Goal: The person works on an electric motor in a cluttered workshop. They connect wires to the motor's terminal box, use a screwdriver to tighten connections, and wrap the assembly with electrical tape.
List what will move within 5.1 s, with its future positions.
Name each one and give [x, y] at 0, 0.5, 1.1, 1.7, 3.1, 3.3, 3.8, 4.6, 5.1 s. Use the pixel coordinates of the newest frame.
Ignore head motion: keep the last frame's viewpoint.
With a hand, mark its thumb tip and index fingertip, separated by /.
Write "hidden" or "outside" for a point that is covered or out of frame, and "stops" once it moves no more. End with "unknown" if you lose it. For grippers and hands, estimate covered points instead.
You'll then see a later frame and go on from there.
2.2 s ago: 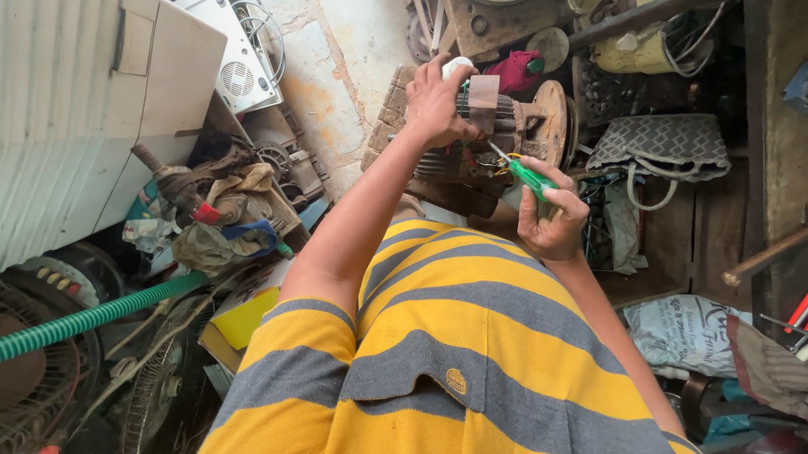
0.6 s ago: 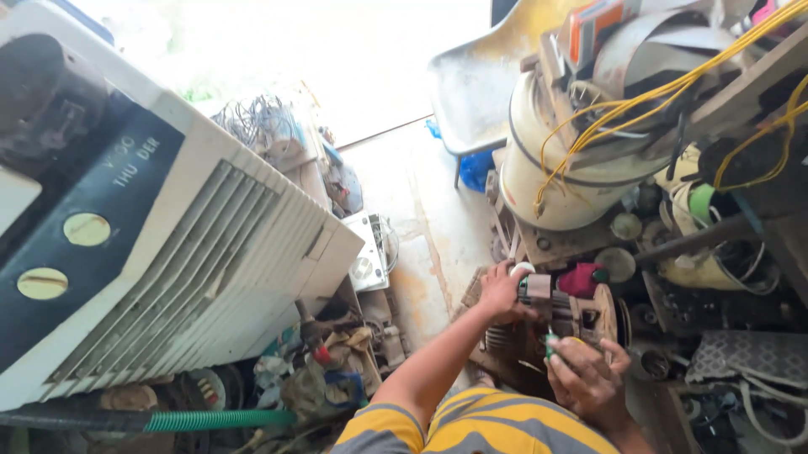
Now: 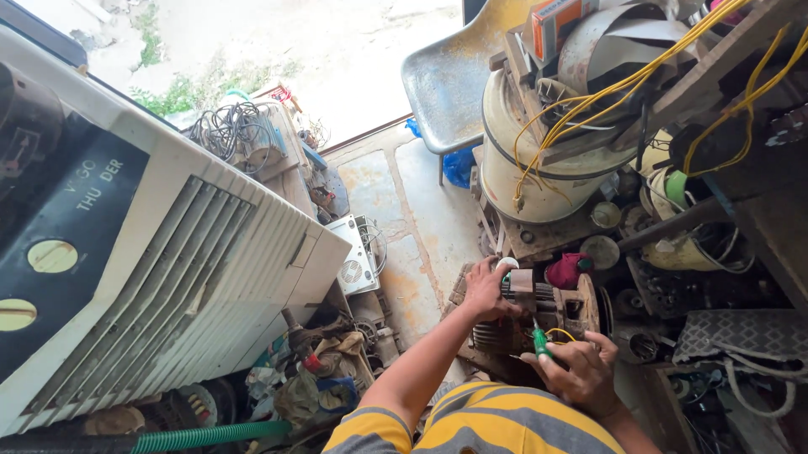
green-handled screwdriver: [540, 342] [542, 344] [537, 342] [536, 341] [790, 389] [614, 356] [569, 354] [593, 345] [588, 343]
metal screwdriver shaft: [535, 323] [535, 323] [534, 323] [534, 323] [458, 317] [451, 289] [493, 304] [502, 290] [514, 299]
left hand: [518, 314]/[512, 265] [519, 314]/[513, 266] [520, 314]/[514, 266] [519, 315]/[513, 266] [468, 324]/[473, 320] [464, 298]/[465, 290] [491, 301]/[492, 294] [505, 290]/[508, 283] [528, 312]/[535, 300]
right hand: [528, 363]/[537, 360] [529, 361]/[539, 357] [529, 363]/[538, 360] [530, 354]/[537, 354] outside [622, 381]/[659, 379] [576, 374]/[600, 374] [595, 361]/[623, 365] [618, 352]/[617, 345]

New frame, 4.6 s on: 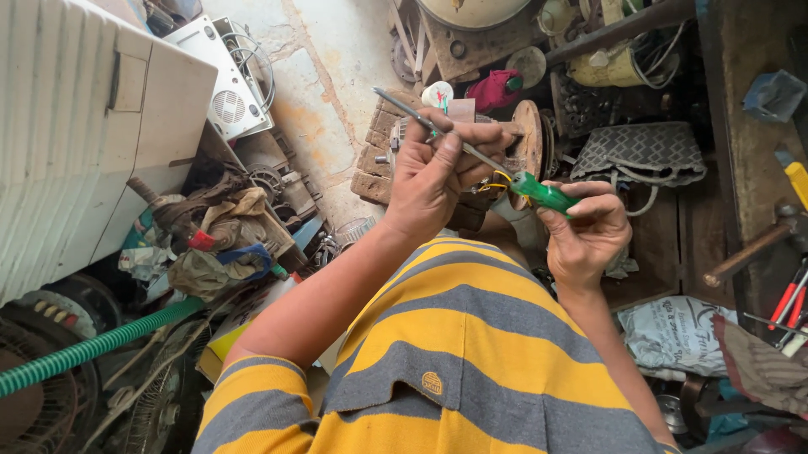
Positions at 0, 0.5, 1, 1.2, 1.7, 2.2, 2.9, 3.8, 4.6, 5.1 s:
green-handled screwdriver: [543, 193] [535, 190] [536, 193] [532, 194] [511, 197] [490, 200] [460, 189] [463, 192] [465, 192] [454, 194]
metal screwdriver shaft: [444, 135] [460, 147] [471, 160] [477, 162] [474, 185] [462, 173] [453, 173] hidden hidden hidden
left hand: [450, 136]/[453, 125] [483, 167]/[492, 150] [483, 163]/[493, 147] [496, 172]/[509, 155] [460, 166]/[447, 147] [457, 165]/[445, 153] [452, 166]/[446, 156] [441, 161]/[435, 151] stops
right hand: [542, 211]/[571, 213] [566, 198]/[565, 190] [567, 194]/[541, 195] [562, 199]/[541, 198] [497, 202]/[529, 191] [475, 211]/[506, 211] [458, 218]/[463, 214] [452, 214]/[464, 215] [453, 214]/[463, 212] [455, 216]/[458, 210]

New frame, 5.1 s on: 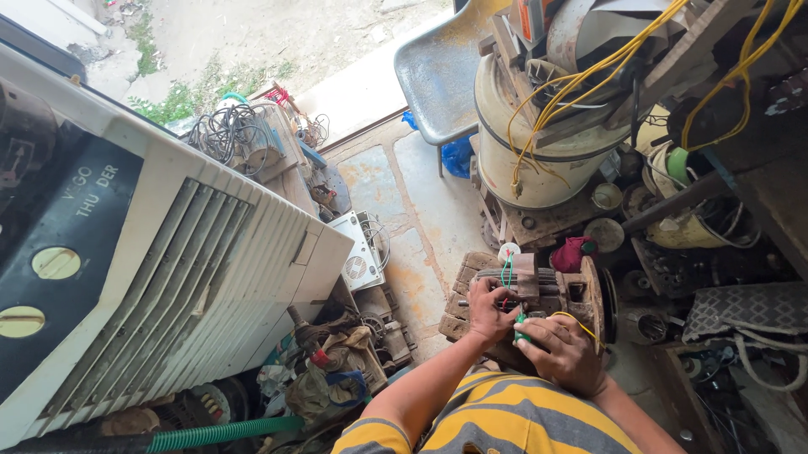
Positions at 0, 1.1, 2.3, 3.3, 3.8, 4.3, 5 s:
green-handled screwdriver: [520, 328] [583, 340] outside outside outside hidden hidden
metal screwdriver shaft: hidden [566, 296] outside outside outside hidden hidden
left hand: [520, 308]/[513, 300] [566, 304]/[583, 299] outside outside/[778, 452] outside [580, 319]/[565, 290] [521, 238]/[494, 252]
right hand: [524, 349]/[524, 342] [578, 354]/[595, 320] outside/[791, 449] outside outside outside outside

